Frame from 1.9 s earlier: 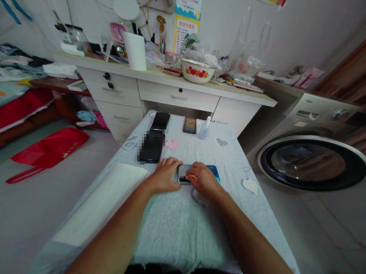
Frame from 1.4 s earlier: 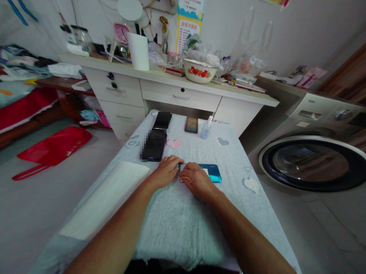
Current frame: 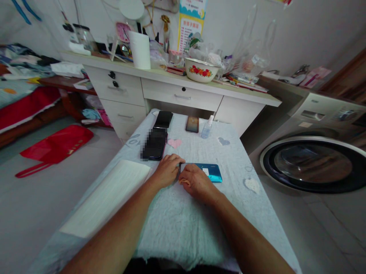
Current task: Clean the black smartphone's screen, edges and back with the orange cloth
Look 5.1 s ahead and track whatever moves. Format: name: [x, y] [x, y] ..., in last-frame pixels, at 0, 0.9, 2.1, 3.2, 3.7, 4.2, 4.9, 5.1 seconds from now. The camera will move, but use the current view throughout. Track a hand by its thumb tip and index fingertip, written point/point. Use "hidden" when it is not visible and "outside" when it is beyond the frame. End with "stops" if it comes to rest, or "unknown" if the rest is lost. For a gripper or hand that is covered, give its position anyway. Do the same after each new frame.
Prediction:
small orange cloth: [185, 181] [206, 178] [193, 176] [197, 179] [201, 180] [197, 180] [198, 170] [196, 171]
left hand: [176, 168]/[186, 163] [174, 169]/[186, 163] [175, 171]/[186, 164] [183, 185]/[187, 165] stops
right hand: [183, 181]/[180, 183] [208, 178]/[204, 182] [191, 177]/[188, 179] [196, 181]/[192, 182] [202, 182]/[197, 184] [197, 181]/[192, 183] [196, 170]/[194, 171] [194, 170]/[192, 171]

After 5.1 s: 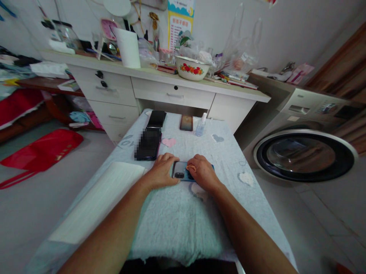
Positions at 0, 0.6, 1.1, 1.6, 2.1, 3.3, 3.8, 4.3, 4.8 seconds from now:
small orange cloth: [191, 168] [189, 177] [184, 177] [189, 177] [202, 179] [200, 178] [181, 179] [187, 180] [202, 180]
right hand: [188, 167]/[187, 168] [189, 177]/[185, 179] [183, 178]/[180, 179] [190, 179]/[186, 180] [205, 178]/[202, 181] [202, 178]/[199, 181] [181, 180]/[179, 179] [186, 179]/[184, 180] [204, 178]/[202, 181]

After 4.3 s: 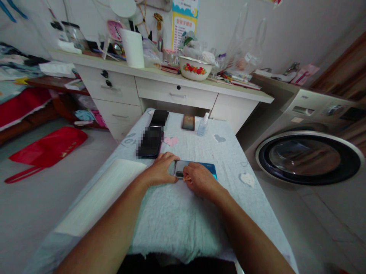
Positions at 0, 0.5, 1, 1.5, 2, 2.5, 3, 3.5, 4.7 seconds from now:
small orange cloth: [188, 179] [203, 179] [215, 179] [220, 178] [214, 166] [213, 164] [217, 167] [213, 166] [199, 166]
right hand: [187, 177]/[185, 179] [205, 177]/[203, 180] [218, 180]/[215, 182] [221, 180]/[218, 181] [216, 170]/[214, 172] [212, 163]/[210, 164] [216, 168]/[215, 169] [212, 167]/[210, 167] [197, 165]/[196, 166]

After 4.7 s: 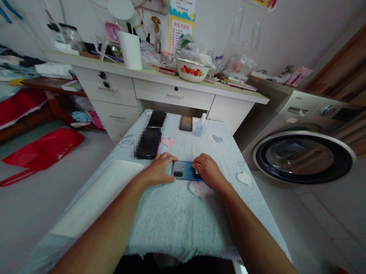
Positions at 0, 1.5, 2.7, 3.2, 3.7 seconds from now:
small orange cloth: [197, 166] [183, 166] [174, 170] [178, 162] [182, 167]
right hand: [195, 165]/[193, 166] [181, 165]/[180, 166] [173, 170]/[171, 174] [176, 160]/[176, 162] [181, 166]/[179, 168]

